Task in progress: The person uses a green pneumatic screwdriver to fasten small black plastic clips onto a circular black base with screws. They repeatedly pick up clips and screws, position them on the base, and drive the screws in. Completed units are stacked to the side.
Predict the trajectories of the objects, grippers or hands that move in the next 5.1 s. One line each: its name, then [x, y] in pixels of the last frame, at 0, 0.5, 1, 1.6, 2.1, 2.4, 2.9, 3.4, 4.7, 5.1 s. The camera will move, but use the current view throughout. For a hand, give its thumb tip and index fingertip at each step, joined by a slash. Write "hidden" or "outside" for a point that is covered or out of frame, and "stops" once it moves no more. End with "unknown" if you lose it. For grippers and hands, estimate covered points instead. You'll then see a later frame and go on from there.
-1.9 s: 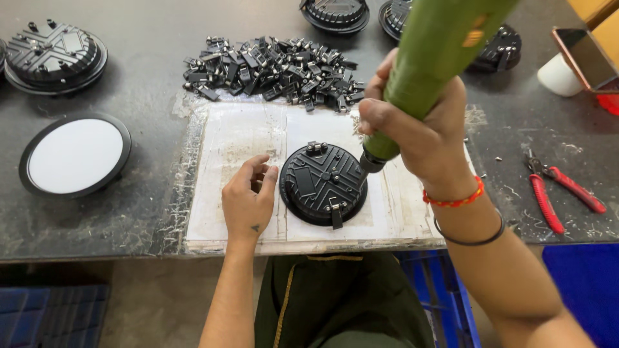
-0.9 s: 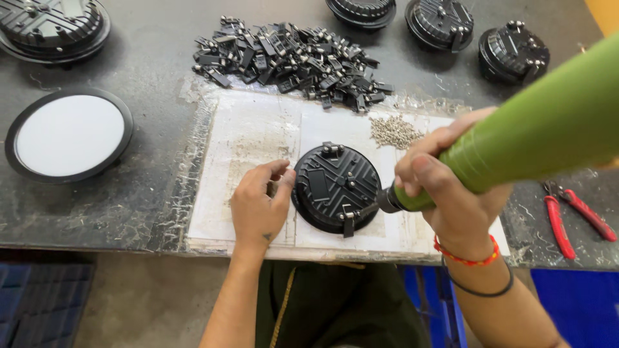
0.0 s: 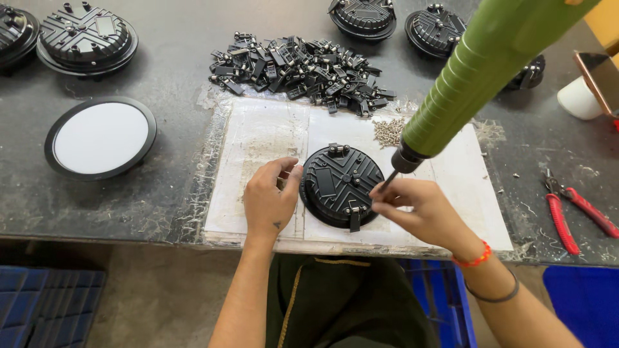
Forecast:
green pneumatic screwdriver: [479, 63] [444, 40] [444, 40] [444, 40] [444, 40] [444, 40] [444, 40] [444, 40] [519, 88] [516, 92]
small silver screw: hidden hidden hidden hidden hidden hidden [420, 158] [375, 202] [362, 208] [362, 208]
left hand: [298, 167]/[294, 162] [296, 167]/[292, 162] [296, 167]/[292, 161] [321, 184]/[323, 173] [318, 179]/[316, 177] [415, 230]/[412, 227] [295, 163]/[291, 161] [293, 162]/[286, 153] [298, 163]/[291, 156] [298, 163]/[292, 157]
right hand: [374, 208]/[372, 198] [369, 213]/[373, 207] [366, 209]/[371, 203] [426, 181]/[429, 178] [413, 150]/[412, 144] [408, 152]/[406, 146] [420, 162]/[417, 159] [380, 204]/[381, 195] [457, 106]/[479, 71] [455, 113]/[475, 80]

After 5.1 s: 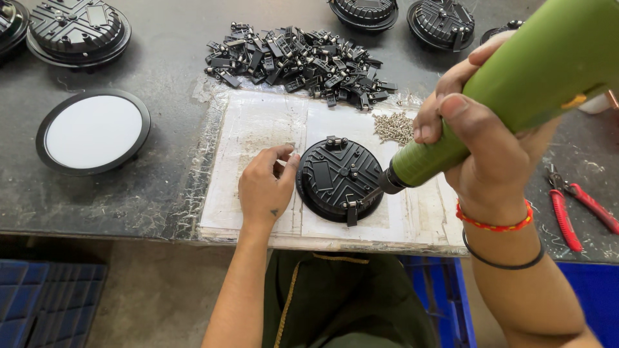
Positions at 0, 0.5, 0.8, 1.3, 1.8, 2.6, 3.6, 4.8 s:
green pneumatic screwdriver: [522, 82] [494, 79] [539, 54] [522, 55] [585, 28] outside stops
round black light housing with bronze rim: [339, 180] [339, 180] [339, 180] [339, 180] [340, 179] [359, 210] [358, 232] [384, 239]
left hand: [296, 157]/[290, 151] [297, 161]/[290, 155] [295, 157]/[289, 153] [293, 158]/[289, 154] [357, 218]/[349, 191] [355, 224]/[307, 179] [356, 239]/[333, 221] [350, 231]/[337, 210]
right hand: [458, 104]/[479, 70] [418, 125]/[438, 82] [596, 87]/[458, 80] [393, 128]/[407, 104] [477, 137]/[471, 90] [441, 172]/[439, 165] [419, 181]/[415, 176] [411, 247]/[410, 227]

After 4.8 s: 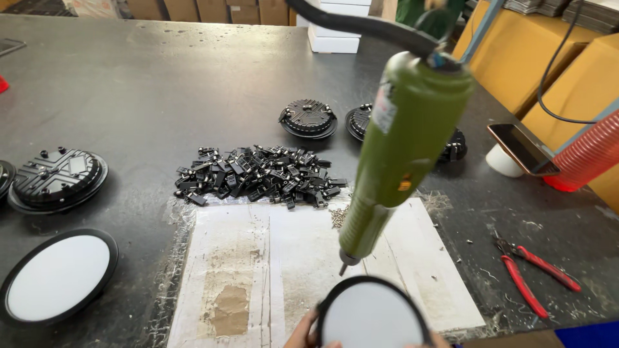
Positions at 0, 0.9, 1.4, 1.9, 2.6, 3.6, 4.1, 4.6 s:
green pneumatic screwdriver: [397, 155] [397, 155] [397, 155] [397, 155] [397, 155] [333, 162] [405, 192] [394, 208]
round black light housing with bronze rim: [372, 324] [207, 107] [248, 120] [244, 124] stops
round black light housing with black rim: [58, 277] [58, 277] [58, 277] [48, 279] [229, 276] [289, 270] [300, 282] [298, 283]
left hand: [335, 321]/[320, 298] [217, 103]/[206, 103] [233, 127]/[231, 124] [122, 246]/[72, 226] [163, 262]/[185, 257] [281, 222]/[276, 222] [300, 237]/[298, 237] [301, 238]/[298, 239]
right hand: [402, 327]/[398, 303] [387, 320]/[390, 314] unknown

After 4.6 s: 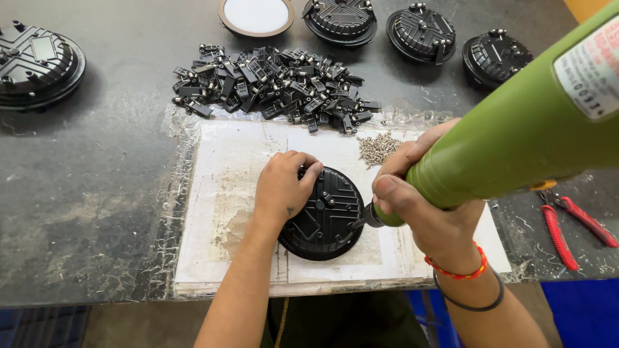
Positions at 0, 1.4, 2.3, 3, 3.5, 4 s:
green pneumatic screwdriver: [513, 135] [503, 127] [426, 63] [414, 53] [413, 66] [396, 61]
left hand: [319, 165]/[314, 166] [301, 140]/[306, 150] [295, 132]/[309, 150] [289, 128]/[306, 145] stops
right hand: [382, 179]/[419, 153] [381, 180]/[414, 145] [336, 97]/[355, 83] [314, 104]/[332, 85] [312, 109]/[333, 91] [298, 114]/[319, 95]

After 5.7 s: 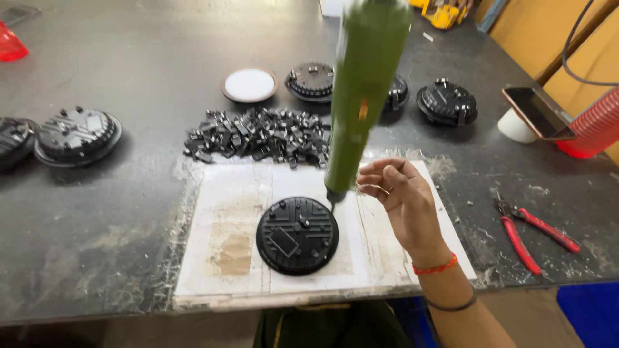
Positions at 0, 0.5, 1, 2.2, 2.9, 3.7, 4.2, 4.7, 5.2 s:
black plastic spring clip: hidden hidden hidden [196, 155] [321, 272] [324, 277] [325, 275] [333, 300] [318, 262]
right hand: [391, 170]/[379, 165] [377, 219]/[377, 217] [376, 223]/[378, 220] [324, 245]/[328, 236] [334, 275]/[328, 265] [338, 279]/[335, 272] [336, 276]/[333, 283] [341, 301]/[344, 303] [317, 273]/[326, 266]

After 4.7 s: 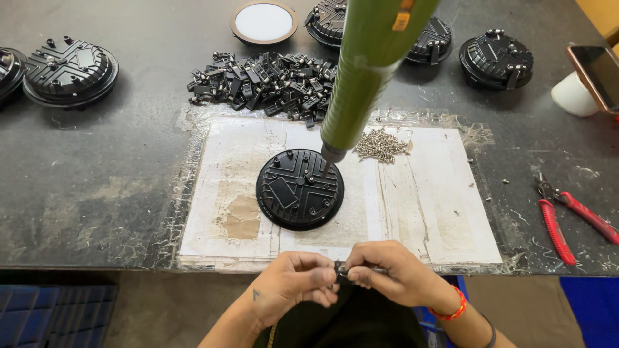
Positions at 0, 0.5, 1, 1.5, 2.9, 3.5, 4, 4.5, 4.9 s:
green pneumatic screwdriver: [369, 58] [369, 58] [369, 58] [369, 58] [369, 58] [369, 58] [369, 58] [369, 58] [396, 64]
black plastic spring clip: [342, 271] [330, 230] [324, 218] hidden hidden hidden hidden hidden hidden
small silver screw: hidden hidden hidden hidden [403, 151] [342, 212] [340, 219] [342, 216] hidden
left hand: [329, 271]/[335, 278] [320, 224]/[308, 221] [319, 213]/[303, 195] [311, 209]/[311, 196] [329, 225]/[319, 225] [333, 224]/[322, 224] [332, 218]/[325, 218] [332, 217]/[326, 217] [336, 221]/[325, 223]
right hand: [352, 273]/[354, 275] [328, 242]/[338, 235] [320, 233]/[336, 226] [317, 238]/[311, 209] [406, 154]/[408, 150] [355, 209]/[358, 201] [347, 216]/[364, 208] [349, 212]/[362, 204] [360, 106]/[370, 64]

